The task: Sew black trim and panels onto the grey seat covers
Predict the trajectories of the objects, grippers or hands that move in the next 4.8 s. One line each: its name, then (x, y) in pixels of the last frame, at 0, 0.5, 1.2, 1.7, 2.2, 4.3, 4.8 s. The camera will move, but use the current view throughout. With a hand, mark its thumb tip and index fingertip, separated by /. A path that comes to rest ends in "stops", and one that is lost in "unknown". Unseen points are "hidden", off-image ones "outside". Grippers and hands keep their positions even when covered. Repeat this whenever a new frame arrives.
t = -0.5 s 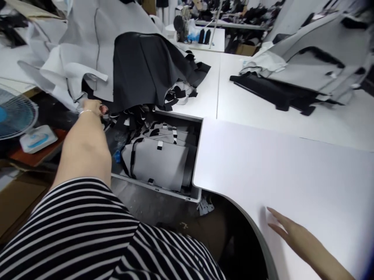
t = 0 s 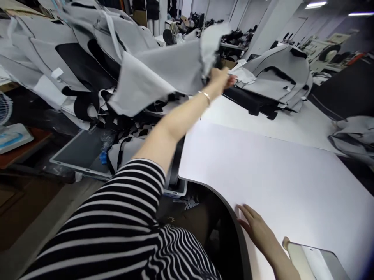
grey and black seat cover: hidden (223, 145) (213, 149) (298, 163) (269, 161) (231, 165) (247, 186)
right hand: (240, 218)/(236, 207) (235, 234)/(232, 214) (207, 202)/(200, 205) unknown

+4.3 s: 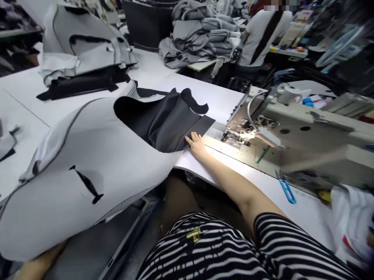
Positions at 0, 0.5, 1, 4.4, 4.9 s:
grey and black seat cover: (114, 152) (122, 149) (124, 182) hidden hidden
grey panel with black trim and tabs: hidden hidden hidden (170, 140) (175, 149)
right hand: (190, 144)/(186, 137) (191, 144)/(185, 138) (192, 159)/(189, 155) unknown

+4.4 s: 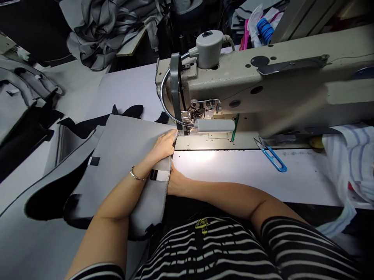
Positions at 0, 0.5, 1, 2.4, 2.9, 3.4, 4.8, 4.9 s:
grey and black seat cover: hidden hidden (73, 225) (73, 230) (80, 235) (84, 226) (98, 203) (98, 203)
grey panel with black trim and tabs: (124, 170) (136, 175) (140, 177) (147, 167) (149, 164) (145, 154) (147, 143) (146, 143)
left hand: (168, 145)/(175, 143) (180, 148)/(186, 139) (183, 148)/(187, 142) (189, 167)/(190, 169) (186, 168)/(187, 171) (188, 155)/(188, 155) (185, 149)/(188, 142) (186, 149)/(187, 142)

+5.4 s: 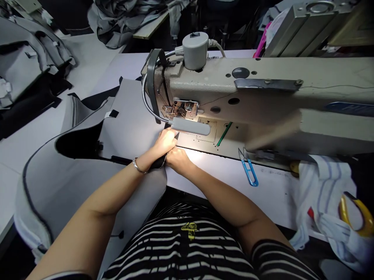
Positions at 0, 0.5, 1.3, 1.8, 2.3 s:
grey and black seat cover: (81, 165) (81, 164) (85, 163) (90, 162) (94, 158)
grey panel with black trim and tabs: (134, 126) (134, 120) (136, 124) (137, 122) (136, 115)
left hand: (172, 139)/(175, 140) (175, 134)/(177, 136) (167, 150)/(174, 150) (169, 154)/(170, 154) (173, 144)/(174, 147)
right hand: (166, 157)/(168, 159) (170, 151)/(171, 150) (165, 168)/(164, 167) (164, 166)/(163, 166) (170, 157)/(170, 157)

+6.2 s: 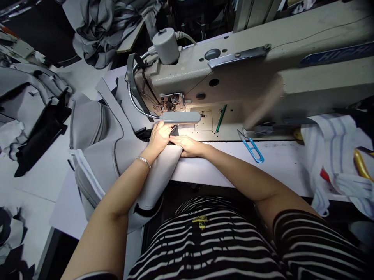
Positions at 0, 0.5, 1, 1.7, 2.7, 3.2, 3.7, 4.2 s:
right hand: (177, 154)/(166, 142) (176, 155)/(172, 147) (174, 155)/(172, 150) (178, 152)/(173, 150) (178, 155)/(174, 153) (178, 154)/(174, 152) (177, 155)/(169, 150) (181, 155)/(169, 147)

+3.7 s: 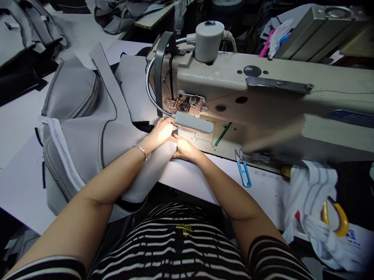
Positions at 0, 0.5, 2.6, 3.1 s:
grey and black seat cover: (95, 131) (97, 132) (100, 135) (102, 149)
left hand: (173, 129)/(175, 131) (170, 129)/(174, 128) (173, 125)/(174, 125) (170, 200)/(169, 190)

